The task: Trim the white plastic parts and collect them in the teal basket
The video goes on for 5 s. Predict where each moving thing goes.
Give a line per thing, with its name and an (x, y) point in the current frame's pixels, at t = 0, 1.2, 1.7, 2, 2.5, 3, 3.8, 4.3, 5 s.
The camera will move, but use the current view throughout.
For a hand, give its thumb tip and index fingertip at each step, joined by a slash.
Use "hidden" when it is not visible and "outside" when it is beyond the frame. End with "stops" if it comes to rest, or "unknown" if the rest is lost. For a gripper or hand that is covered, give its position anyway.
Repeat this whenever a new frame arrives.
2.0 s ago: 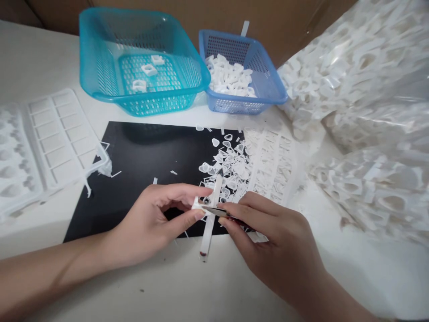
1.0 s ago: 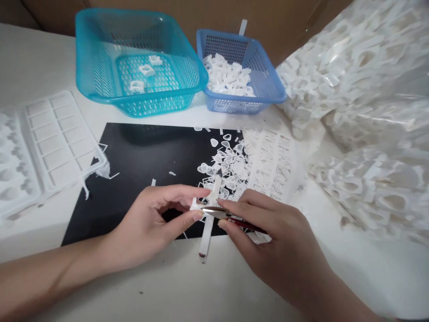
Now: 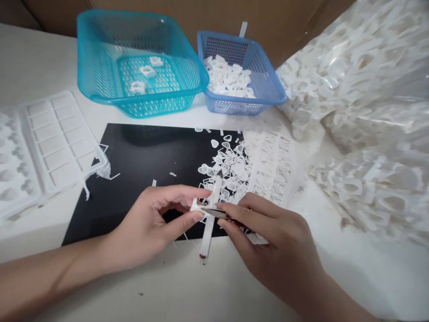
red-handled snips: (226, 216) (223, 216) (222, 217) (223, 217) (257, 202) (234, 214) (227, 220) stops
right hand: (228, 216)/(217, 210) (227, 215)/(215, 208) (224, 217)/(216, 214) (224, 219)/(216, 214) (244, 204)/(242, 197) (218, 210)/(223, 205) (224, 220)/(222, 217) (226, 220)/(224, 217) (224, 219)/(224, 219)

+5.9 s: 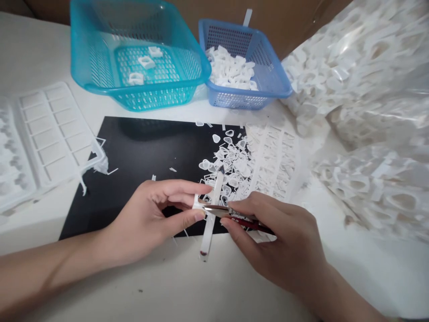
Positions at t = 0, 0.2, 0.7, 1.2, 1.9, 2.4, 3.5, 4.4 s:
white plastic frame part: (200, 204) (199, 204) (200, 205) (203, 202) (205, 209) (208, 219) (203, 206) (201, 207)
red-handled snips: (231, 213) (230, 213) (230, 214) (238, 211) (259, 225) (237, 197) (243, 196) (236, 210)
left hand: (204, 212)/(213, 191) (203, 213)/(213, 192) (204, 213)/(213, 192) (206, 210)/(212, 190) (212, 214)/(218, 201) (212, 225)/(216, 198) (205, 217)/(214, 196) (201, 215)/(212, 195)
right hand: (229, 215)/(229, 216) (229, 217)/(228, 214) (227, 217)/(226, 213) (215, 218)/(231, 211) (235, 208)/(226, 213) (217, 208)/(231, 229) (246, 201)/(241, 197) (236, 211)/(234, 216)

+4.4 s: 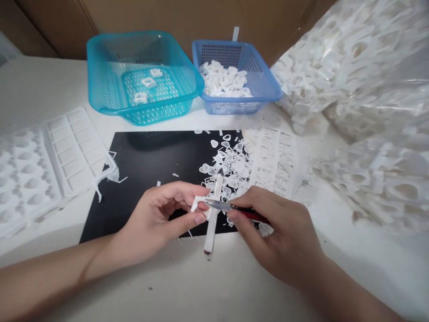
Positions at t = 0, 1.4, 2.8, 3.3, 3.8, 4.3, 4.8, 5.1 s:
red-handled snips: (233, 208) (232, 203) (228, 204) (228, 208) (229, 212) (228, 208) (227, 208) (224, 209)
left hand: (202, 214)/(210, 195) (203, 203)/(213, 195) (210, 210)/(207, 197) stops
right hand: (233, 208)/(232, 214) (229, 198)/(231, 218) (227, 206)/(231, 201) (228, 209)/(227, 210) (228, 210)/(227, 211) (225, 209)/(229, 212) (224, 206)/(226, 211) (220, 208)/(222, 210)

